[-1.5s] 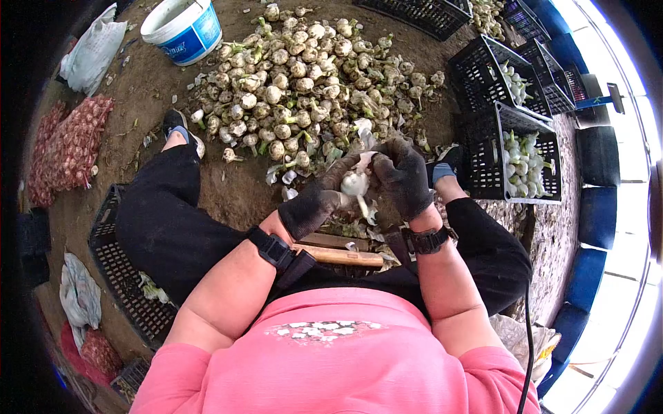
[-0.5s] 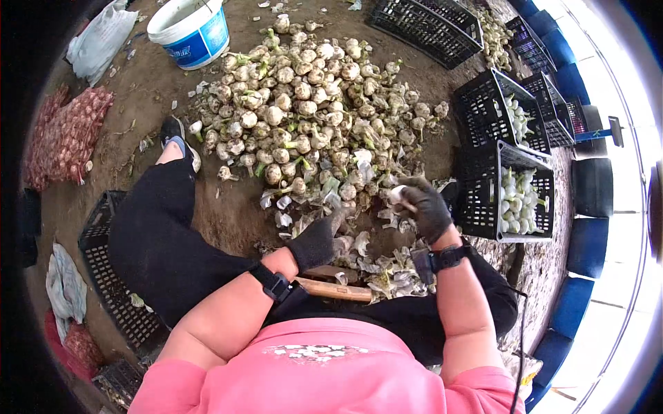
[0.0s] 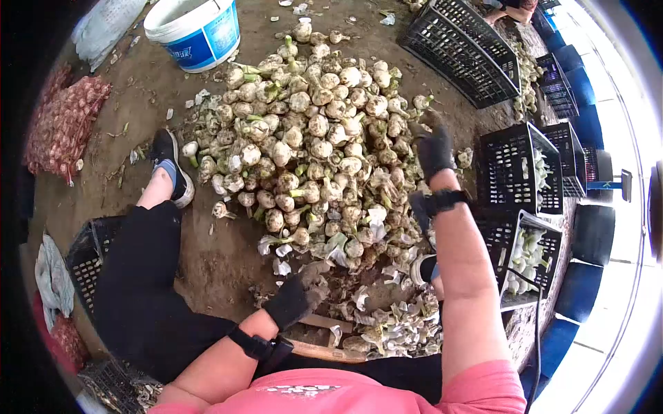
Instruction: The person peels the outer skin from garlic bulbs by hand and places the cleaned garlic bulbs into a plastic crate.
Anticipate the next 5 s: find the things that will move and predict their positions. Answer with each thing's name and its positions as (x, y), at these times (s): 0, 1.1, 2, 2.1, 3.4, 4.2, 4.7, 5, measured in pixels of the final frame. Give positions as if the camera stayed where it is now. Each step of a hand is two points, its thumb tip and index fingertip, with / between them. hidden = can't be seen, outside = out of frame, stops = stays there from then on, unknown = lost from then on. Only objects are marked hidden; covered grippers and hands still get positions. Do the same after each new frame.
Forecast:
garlic bulb: hidden (311, 288) (312, 297) (295, 307) (318, 285) (332, 303) (304, 301) (304, 296)
left hand: (324, 290)/(327, 270) (284, 292)/(302, 259) (296, 317)/(311, 290) (293, 328)/(303, 284) (289, 334)/(309, 282) (284, 287)/(299, 271) (291, 298)/(302, 293) (282, 289)/(293, 264)
right hand: (421, 126)/(435, 109) (325, 295)/(320, 273) (335, 295)/(322, 277) (308, 316)/(304, 291) (355, 281)/(348, 282) (331, 314)/(332, 281) (303, 315)/(310, 289) (302, 316)/(309, 287)

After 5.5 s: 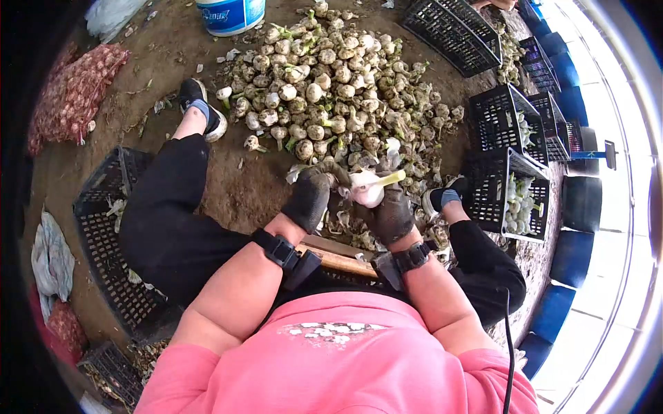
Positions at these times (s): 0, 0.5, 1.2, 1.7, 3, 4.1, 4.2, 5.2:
garlic bulb: (367, 188) (361, 177) (355, 175) (376, 179) hidden hidden hidden hidden
garlic bulb: hidden hidden hidden hidden (356, 85) (346, 152) (346, 155) (361, 170)
left hand: (336, 183)/(347, 182) (359, 188)/(361, 163) (347, 199)/(354, 158) (363, 194)/(378, 174) (334, 172)/(331, 158) (325, 144)/(331, 138) (327, 146)/(333, 140) (324, 191)/(315, 176)
right hand: (383, 172)/(361, 171) (379, 177)/(369, 164) (371, 180)/(365, 184) (389, 186)/(384, 162) (345, 105)/(356, 96) (337, 165)/(345, 130) (338, 169)/(346, 135) (373, 154)/(353, 153)

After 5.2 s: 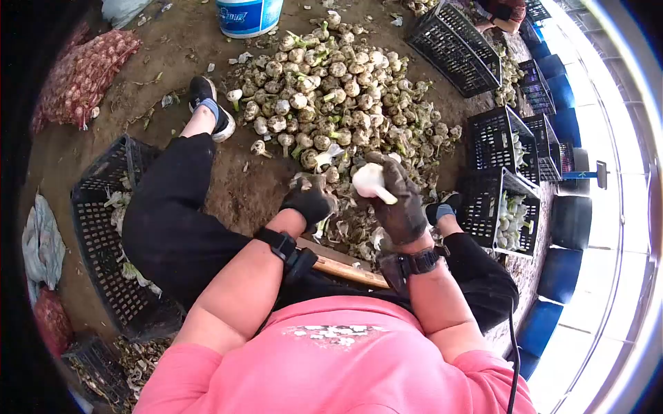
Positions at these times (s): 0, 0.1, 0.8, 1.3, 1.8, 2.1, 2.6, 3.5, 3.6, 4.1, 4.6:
garlic bulb: (369, 181) (367, 177) (347, 179) (356, 182) (382, 206) (490, 187) hidden hidden hidden hidden hidden
garlic bulb: hidden hidden hidden hidden hidden hidden hidden (349, 161) (356, 164) (355, 171) (355, 185)
left hand: (329, 200)/(321, 185) (341, 192)/(325, 162) (349, 194)/(344, 163) (353, 201)/(370, 173) (381, 224)/(392, 187) (333, 232)/(338, 223) (343, 222)/(340, 216) (337, 158)/(339, 146) (346, 163)/(349, 148) (343, 175)/(357, 148) (328, 193)/(325, 191)
right hand: (385, 167)/(367, 165) (383, 169)/(372, 160) (352, 187)/(361, 192) (372, 170)/(367, 172) (387, 208)/(387, 193) (503, 181)/(493, 176) (374, 98)/(376, 92) (346, 173)/(352, 143) (353, 177)/(361, 148) (371, 170)/(363, 160) (366, 183)/(359, 167)

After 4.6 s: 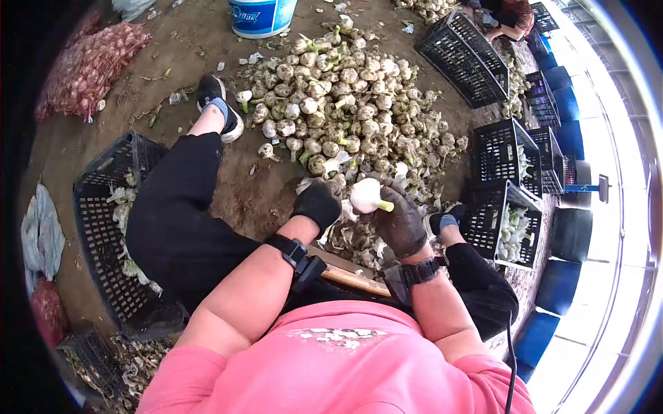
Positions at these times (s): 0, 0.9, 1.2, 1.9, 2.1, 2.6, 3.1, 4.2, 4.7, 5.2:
garlic bulb: (366, 196) (362, 193) (390, 227) (518, 229) hidden hidden hidden hidden hidden hidden
garlic bulb: hidden hidden hidden hidden hidden (369, 126) (373, 193) (380, 206) (375, 201) (366, 195)
left hand: (336, 200)/(332, 198) (360, 211)/(364, 180) (379, 241)/(397, 199) (363, 240)/(363, 230) (363, 230)/(364, 216) (347, 182)/(347, 169) (360, 183)/(365, 182) (363, 205)/(379, 202) (376, 210)/(379, 188) (360, 219)/(362, 186)
right hand: (376, 194)/(370, 178) (372, 197)/(370, 201) (372, 184)/(373, 174) (520, 235)/(511, 225) (438, 176)/(434, 172) (348, 150)/(352, 132) (367, 203)/(382, 173) (380, 200)/(370, 192) (388, 198)/(380, 190) (366, 211)/(375, 212)

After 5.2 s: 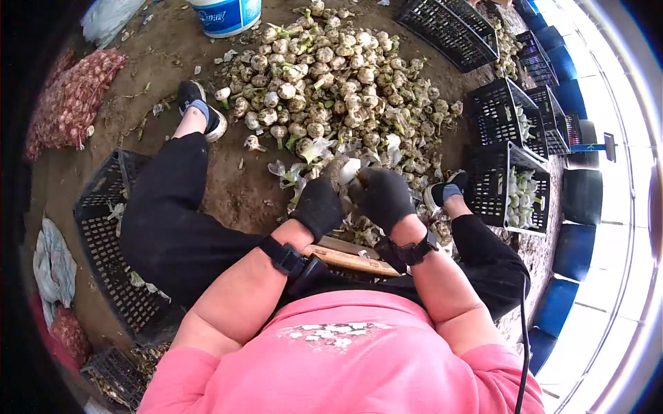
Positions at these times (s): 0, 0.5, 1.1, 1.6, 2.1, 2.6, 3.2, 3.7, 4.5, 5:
garlic bulb: (350, 171) (385, 197) (382, 211) (511, 195) hidden hidden hidden hidden hidden hidden
garlic bulb: hidden hidden hidden hidden hidden (351, 138) (367, 180) (382, 171) (368, 187) (385, 186)
left hand: (346, 196)/(345, 162) (371, 213)/(388, 175) (374, 211)/(385, 198) (374, 230)/(375, 223) (356, 184)/(354, 171) (323, 154)/(313, 138) (355, 169)/(357, 166) (364, 180)/(376, 162) (359, 192)/(381, 157) (333, 179)/(333, 170)
right hand: (351, 187)/(363, 188) (371, 168)/(362, 168) (394, 182)/(393, 181) (511, 196)/(508, 182) (339, 127)/(345, 119) (344, 146)/(342, 143) (357, 194)/(370, 163) (374, 188)/(386, 161) (376, 179)/(371, 166) (385, 190)/(381, 168)

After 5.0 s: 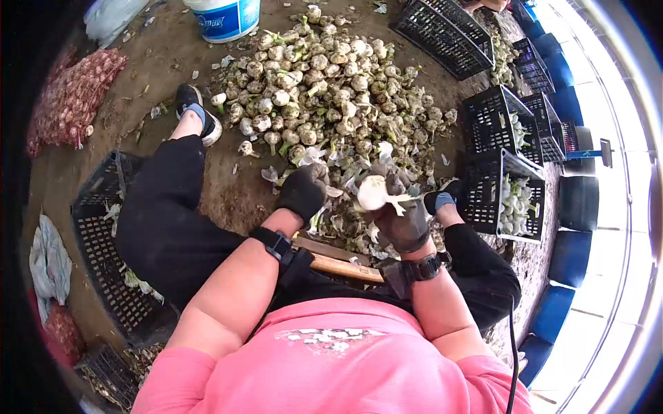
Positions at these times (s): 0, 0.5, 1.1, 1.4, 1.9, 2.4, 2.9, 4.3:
garlic bulb: (373, 193) (354, 184) (345, 182) (354, 190) (370, 193) hidden hidden hidden
left hand: (323, 186)/(324, 177) (357, 202)/(359, 173) (337, 202)/(336, 181) (352, 206)/(356, 181) (362, 214)/(372, 178) (360, 244)/(366, 235) (356, 234)/(369, 226) (352, 202)/(348, 190)
right hand: (372, 197)/(369, 174) (367, 186)/(364, 177) (345, 197)/(357, 194) (361, 191)/(362, 194) (379, 193)/(376, 182) (443, 141)/(441, 137) (316, 214)/(307, 195) (384, 234)/(382, 216)

